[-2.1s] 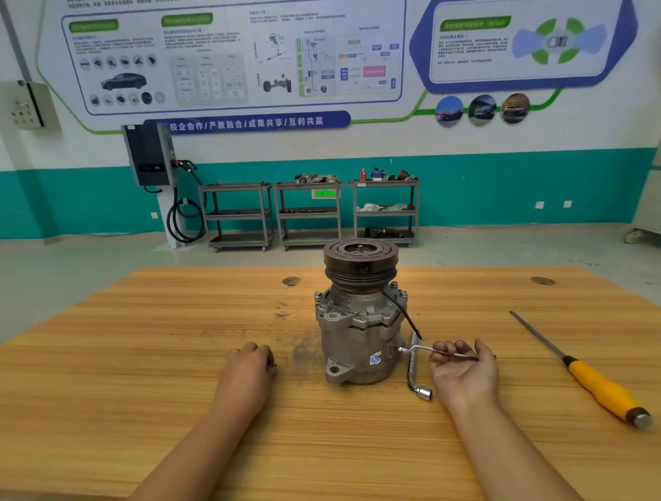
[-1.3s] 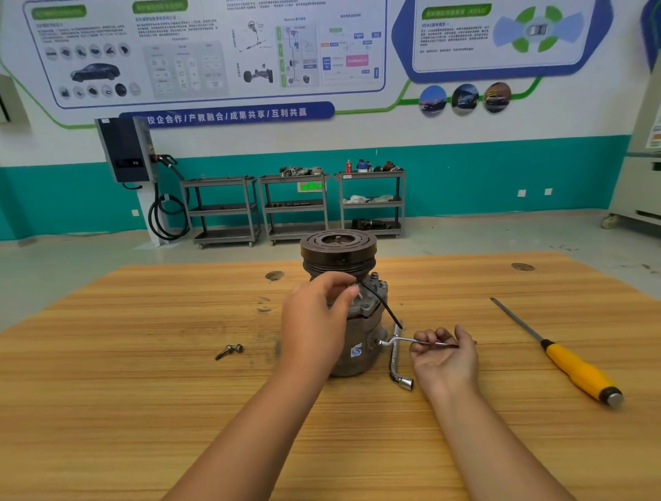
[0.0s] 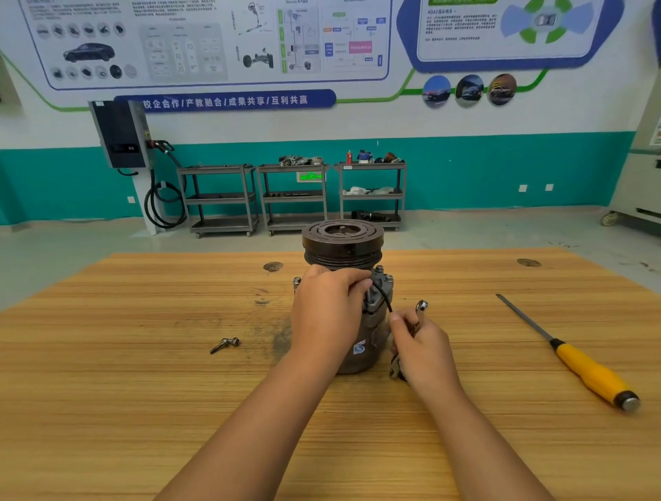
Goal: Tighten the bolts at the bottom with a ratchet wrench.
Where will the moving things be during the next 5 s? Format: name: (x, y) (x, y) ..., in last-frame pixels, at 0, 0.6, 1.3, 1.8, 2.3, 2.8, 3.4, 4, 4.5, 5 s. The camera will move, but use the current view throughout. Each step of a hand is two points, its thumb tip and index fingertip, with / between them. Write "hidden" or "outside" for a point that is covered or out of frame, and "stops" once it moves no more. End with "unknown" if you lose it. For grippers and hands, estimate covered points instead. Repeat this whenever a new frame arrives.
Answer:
silver offset ring wrench: (411, 333) (423, 335) (431, 335) (447, 307) (435, 261) (429, 281) (403, 333) (431, 284) (429, 285) (418, 324)
left hand: (365, 271)/(366, 259) (368, 273)/(369, 259) (372, 284)/(375, 273) (370, 312)/(327, 250) (360, 347)/(291, 273) (355, 346)/(297, 266) stops
right hand: (392, 310)/(387, 335) (412, 306)/(388, 345) (431, 303)/(397, 343) (446, 273)/(430, 299) (401, 265)/(387, 262) (393, 285)/(380, 280) (365, 294)/(369, 295) (394, 291)/(401, 284) (389, 293)/(397, 285) (372, 295)/(374, 298)

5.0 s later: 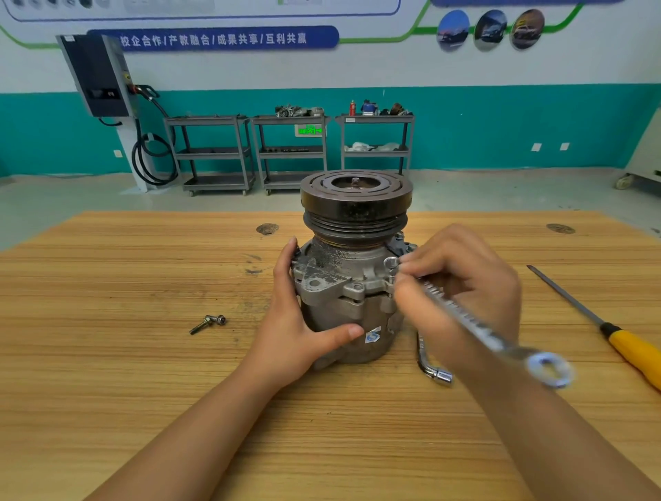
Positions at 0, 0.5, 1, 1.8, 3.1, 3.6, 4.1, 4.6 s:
silver offset ring wrench: (463, 315) (484, 257) (482, 257) (491, 256) (480, 258) (434, 322) (481, 259) (439, 323)
right hand: (396, 272)/(400, 277) (422, 259)/(424, 258) (419, 260)/(426, 259) (421, 259)/(426, 257) (422, 262)/(427, 261) (398, 279)/(398, 289) (423, 262)/(427, 260) (401, 276)/(399, 289)

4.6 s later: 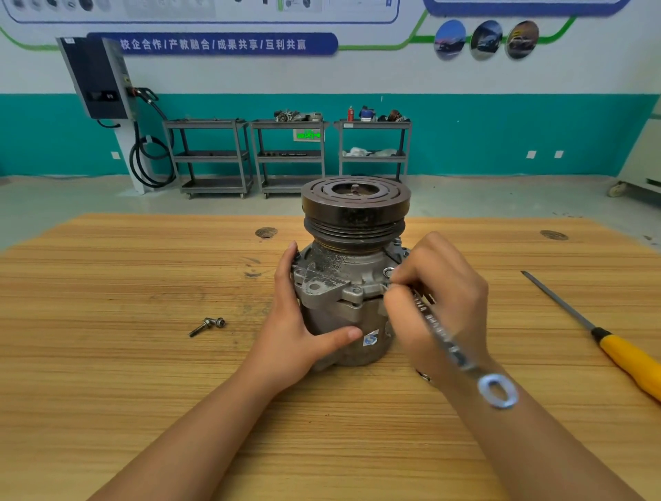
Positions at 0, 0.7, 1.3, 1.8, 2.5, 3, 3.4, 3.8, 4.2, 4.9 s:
silver offset ring wrench: (436, 326) (469, 323) (481, 269) (467, 318) (450, 237) (452, 249) (471, 301) (377, 322) (459, 242) (469, 306)
right hand: (399, 281)/(397, 293) (406, 282)/(409, 290) (413, 271)/(423, 268) (403, 281)/(404, 290) (433, 234)/(447, 222) (432, 240)/(444, 240) (441, 271)/(424, 262) (368, 285)/(362, 273) (442, 235)/(448, 223) (454, 279)/(419, 276)

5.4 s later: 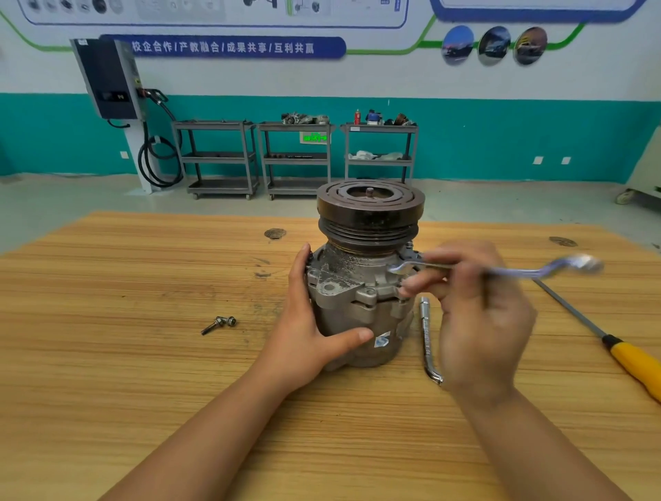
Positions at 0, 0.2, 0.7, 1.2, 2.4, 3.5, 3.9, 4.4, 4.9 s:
silver offset ring wrench: (490, 271) (481, 248) (467, 257) (471, 305) (493, 277) (478, 252) (494, 282) (368, 323) (491, 252)
right hand: (461, 251)/(422, 255) (479, 237)/(470, 236) (472, 246)/(464, 248) (468, 291)/(428, 262) (518, 257)/(465, 263) (488, 233)/(463, 247) (529, 258)/(468, 273) (343, 312)/(359, 274) (503, 232)/(475, 244)

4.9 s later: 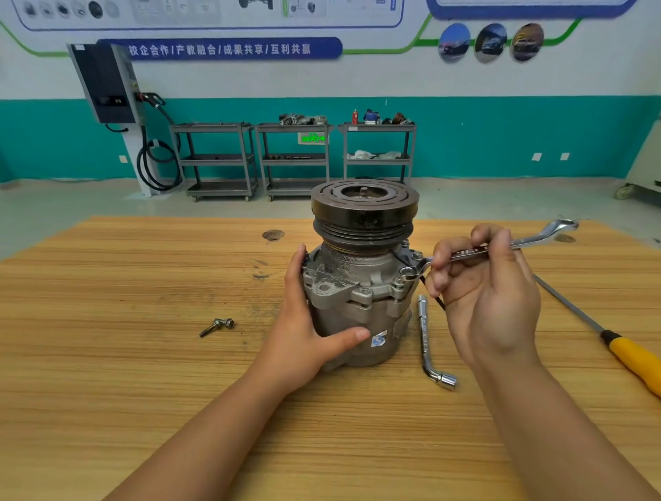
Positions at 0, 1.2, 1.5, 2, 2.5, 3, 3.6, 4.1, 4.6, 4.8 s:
silver offset ring wrench: (485, 249) (368, 315) (493, 250) (468, 259) (428, 319) (489, 247) (482, 275) (369, 329) (459, 254) (463, 257)
left hand: (371, 333)/(301, 240) (377, 330)/(300, 241) (369, 334)/(299, 239) (370, 335)/(301, 239) (370, 336)/(301, 240) (369, 331)/(299, 240) (368, 335)/(282, 238) (363, 333)/(294, 251) stops
right hand: (497, 229)/(469, 242) (344, 289)/(354, 282) (489, 234)/(480, 235) (480, 247)/(458, 247) (407, 292)/(389, 285) (485, 234)/(473, 237) (471, 261)/(458, 263) (362, 308)/(359, 290) (452, 241)/(442, 245) (455, 244)/(444, 250)

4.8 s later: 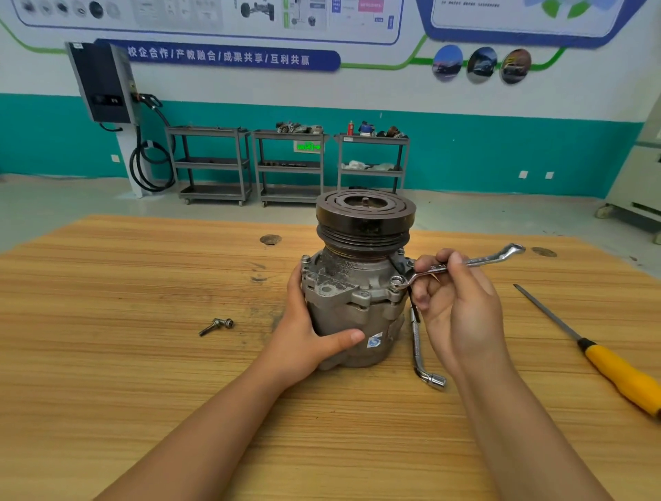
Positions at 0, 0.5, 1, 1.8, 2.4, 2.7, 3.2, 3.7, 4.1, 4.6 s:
silver offset ring wrench: (455, 265) (471, 278) (382, 332) (463, 280) (403, 327) (468, 299) (475, 244) (439, 260) (464, 318) (339, 298)
right hand: (448, 253)/(439, 258) (457, 263)/(439, 267) (358, 322)/(376, 285) (457, 262)/(441, 270) (378, 302)/(370, 290) (440, 270)/(421, 264) (477, 222)/(474, 215) (436, 246)/(438, 250) (458, 293)/(426, 291) (344, 295)/(343, 279)

